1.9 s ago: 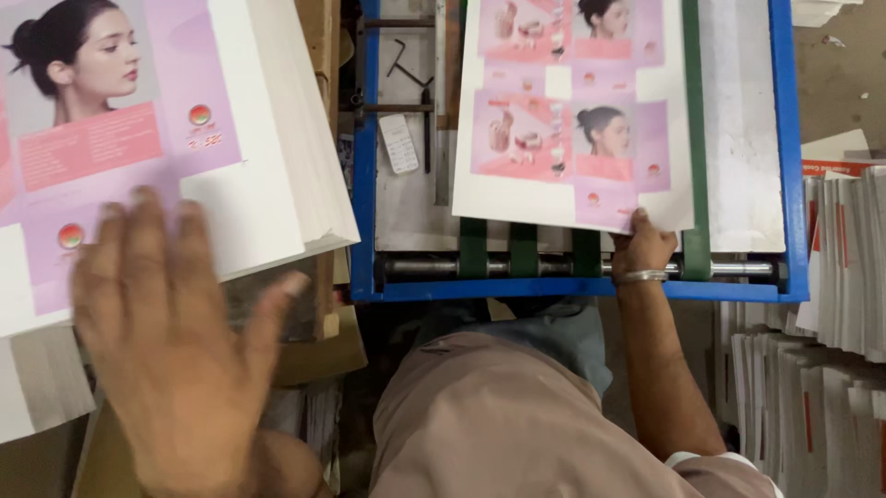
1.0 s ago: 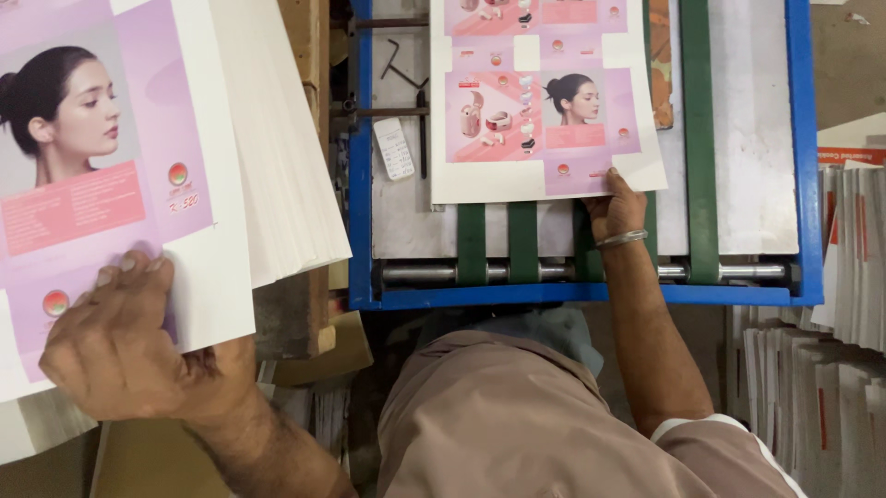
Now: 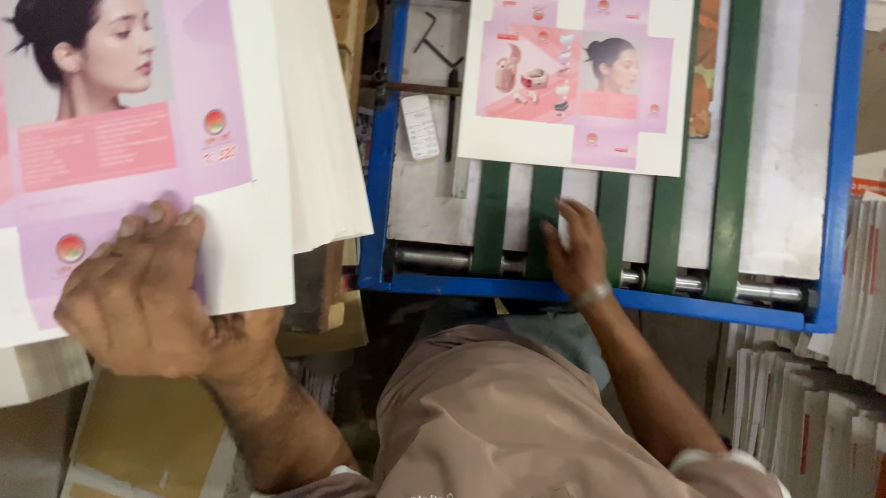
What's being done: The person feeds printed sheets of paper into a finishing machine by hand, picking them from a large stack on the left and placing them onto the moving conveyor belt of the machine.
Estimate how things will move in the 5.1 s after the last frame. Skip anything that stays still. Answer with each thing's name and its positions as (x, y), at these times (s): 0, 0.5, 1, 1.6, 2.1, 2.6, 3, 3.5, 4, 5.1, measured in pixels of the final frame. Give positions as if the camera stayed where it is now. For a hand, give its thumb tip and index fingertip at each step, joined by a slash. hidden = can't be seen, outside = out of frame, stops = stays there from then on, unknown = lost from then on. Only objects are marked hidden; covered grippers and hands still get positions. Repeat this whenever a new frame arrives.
pink printed packaging sheet: (111, 125) (5, 111) (15, 47) (69, 53) (94, 58) (137, 48) (161, 106) (158, 114) (146, 120) (173, 173)
left hand: (265, 256)/(184, 222) (277, 279)/(210, 234) (242, 262)/(213, 232) (241, 301)/(231, 284) (235, 299)/(227, 273) (296, 273)/(217, 223) (293, 269)/(210, 228) (297, 265)/(213, 229) (307, 278)/(223, 230) (389, 288)/(378, 229)
right hand: (551, 228)/(561, 203) (391, 91)/(384, 83) (382, 86)/(381, 80) outside outside (543, 210)/(560, 180) (583, 271)/(612, 246) (579, 271)/(606, 246) (579, 270)/(606, 245) (540, 306)/(501, 254)

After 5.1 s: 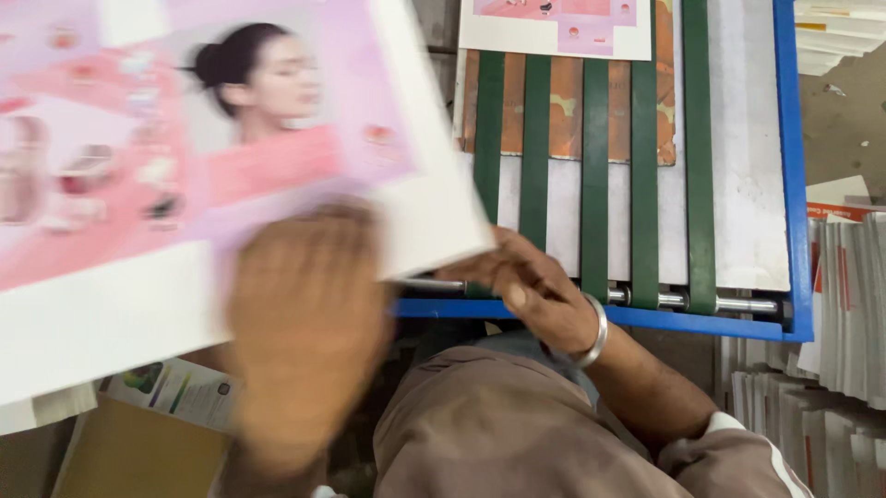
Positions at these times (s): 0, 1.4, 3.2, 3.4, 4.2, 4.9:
pink printed packaging sheet: (194, 131) (553, 146) outside stops
pink printed packaging sheet: hidden (144, 89) (99, 41) (107, 29) (90, 4) (92, 11)
left hand: (372, 274)/(360, 219) (256, 266)/(208, 214) (242, 256)/(199, 208) (258, 243)/(213, 210) (239, 257)/(191, 209) (240, 261)/(190, 213)
right hand: (512, 288)/(473, 244) (626, 272)/(628, 267) unknown

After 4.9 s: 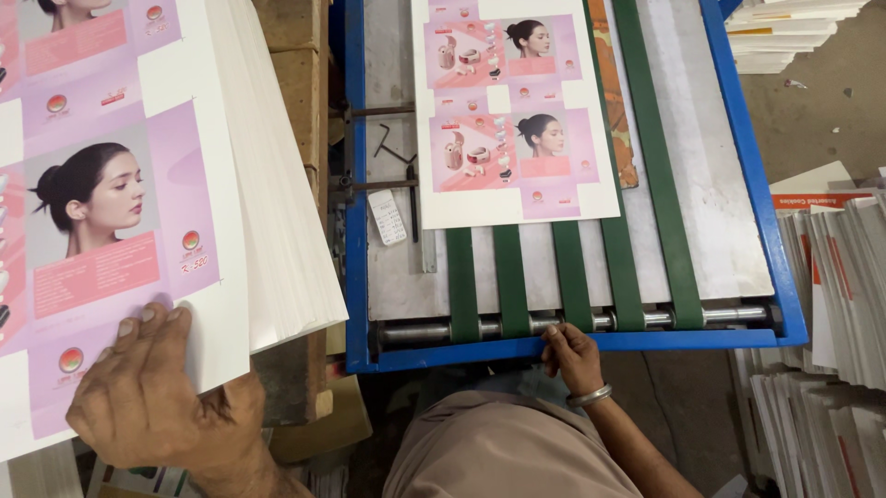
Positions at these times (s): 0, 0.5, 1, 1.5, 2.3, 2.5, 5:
pink printed packaging sheet: (86, 187) (91, 183) (91, 186) (91, 188) (95, 187) (95, 188) (92, 204)
left hand: (235, 376)/(188, 334) (237, 379)/(186, 334) (230, 373)/(187, 331) (230, 373)/(187, 331) (226, 367)/(187, 334) (228, 370)/(186, 334) (202, 383)/(174, 342)
right hand: (552, 326)/(545, 341) (551, 325)/(545, 339) (551, 325)/(544, 338) (549, 324)/(543, 338) (550, 325)/(544, 336) (549, 324)/(543, 336) (564, 81)/(535, 52)

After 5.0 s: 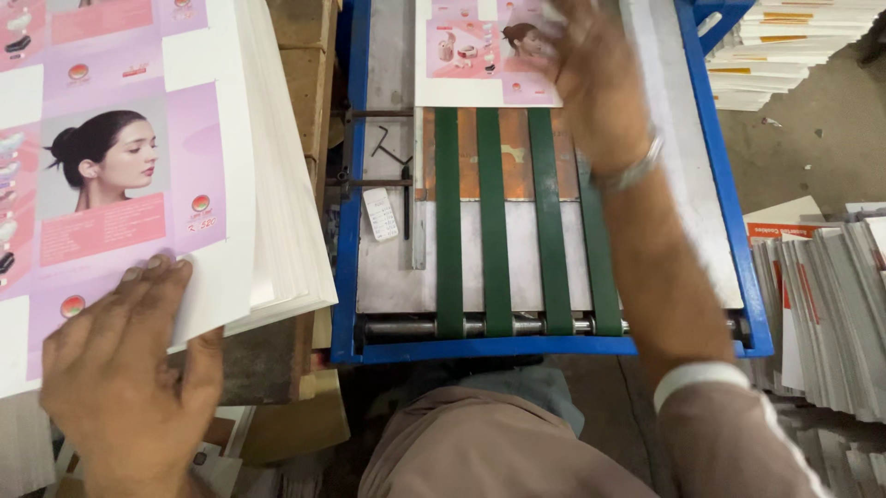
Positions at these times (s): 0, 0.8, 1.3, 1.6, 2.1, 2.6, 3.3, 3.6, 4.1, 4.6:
pink printed packaging sheet: (97, 159) (291, 194) (520, 151) (508, 167) (502, 160) (512, 133) (494, 70) stops
pink printed packaging sheet: hidden (76, 257) (121, 155) (134, 157) (138, 155) (139, 130) (124, 123) (123, 127) stops
left hand: (192, 328)/(168, 288) (510, 445)/(500, 387) (256, 303)/(196, 271) (222, 321)/(195, 283) (225, 295)/(210, 262) (217, 298)/(205, 266) (208, 300)/(200, 266) (215, 303)/(200, 269) (213, 300)/(199, 268) (205, 303)/(195, 269)
right hand: (550, 66)/(524, 39) (527, 242)/(515, 222) (615, 255)/(619, 244) (607, 290)/(607, 283) (604, 271)/(604, 266) (595, 250)/(587, 245) (574, 277)/(568, 273) (562, 277)/(555, 274) (548, 285)/(542, 280) (518, 308)/(511, 306)

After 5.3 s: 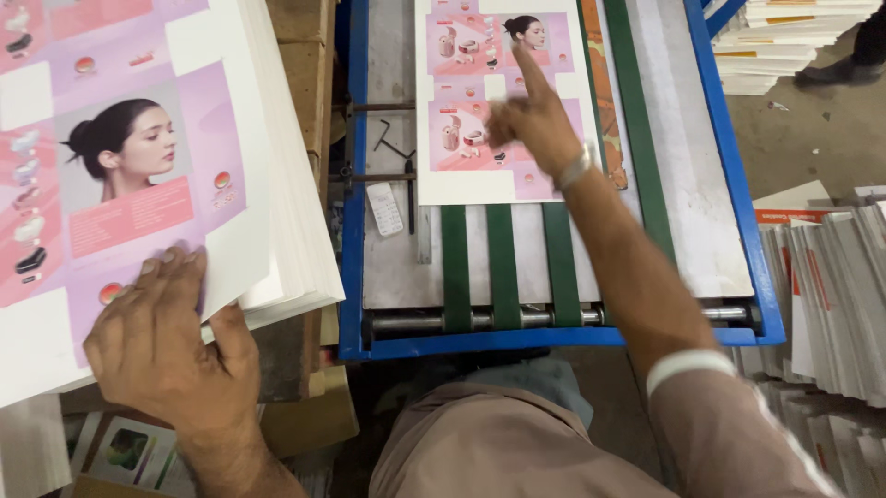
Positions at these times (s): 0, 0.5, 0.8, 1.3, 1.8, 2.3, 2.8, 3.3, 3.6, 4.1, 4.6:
pink printed packaging sheet: (108, 155) (110, 154) (117, 157) (119, 156) (195, 182) (353, 176) (551, 169) (528, 185) (520, 198) (510, 214) (507, 209)
pink printed packaging sheet: hidden hidden hidden hidden hidden (126, 219) (142, 187) (122, 181) (117, 158) (147, 166) (155, 171)
left hand: (208, 305)/(197, 276) (210, 320)/(194, 285) (205, 328)/(189, 288) (207, 318)/(186, 290) (342, 323)/(326, 270) (481, 427)/(464, 377) (249, 323)/(206, 295) (198, 313)/(175, 263) (213, 261)/(179, 226) (236, 256)/(198, 219) (231, 265)/(195, 225)
right hand: (506, 117)/(523, 54) (519, 201)/(508, 196) (559, 175)/(541, 162) (555, 186)/(587, 129) (497, 318)/(456, 282) (564, 224)/(552, 210) (652, 262)/(658, 247) (641, 272)/(642, 262) (637, 287)/(634, 277) (633, 319)/(630, 308) (626, 322)/(622, 313)

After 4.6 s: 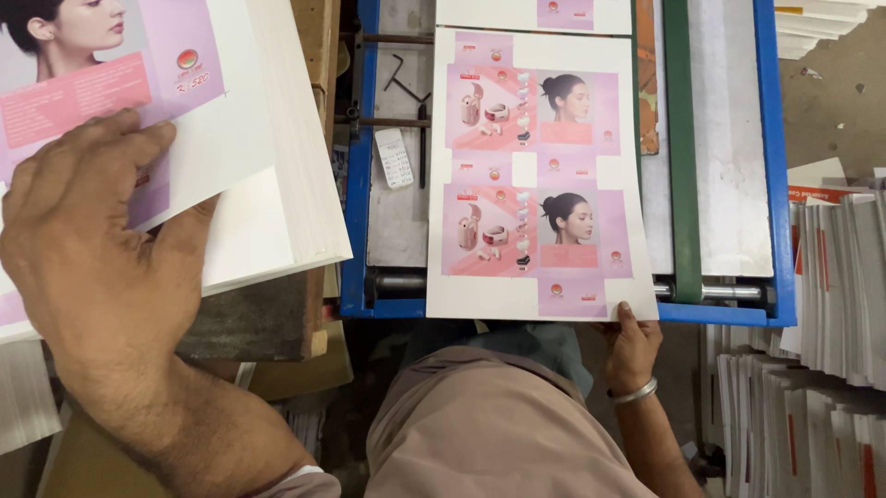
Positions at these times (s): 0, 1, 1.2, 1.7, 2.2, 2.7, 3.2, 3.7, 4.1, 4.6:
pink printed packaging sheet: (537, 173) (532, 86) stops
pink printed packaging sheet: (97, 83) (102, 82) (95, 85) (95, 91) (94, 90) (92, 87) (92, 74) (85, 67) (56, 58) (91, 107)
left hand: (200, 209)/(155, 158) (196, 222)/(158, 171) (203, 221)/(162, 173) (210, 221)/(166, 172) (209, 221)/(163, 169) (211, 212)/(164, 166) (175, 216)/(154, 171) (166, 211)/(146, 166) (123, 211)/(89, 132) (228, 273)/(179, 205)
right hand: (625, 303)/(622, 293) (620, 288)/(607, 291) (612, 283)/(600, 285) (617, 289)/(605, 289) (618, 288)/(606, 290) (617, 288)/(604, 289) (614, 287)/(602, 289) (613, 287)/(599, 288) (590, 271)/(578, 270) (541, 249)/(529, 249)

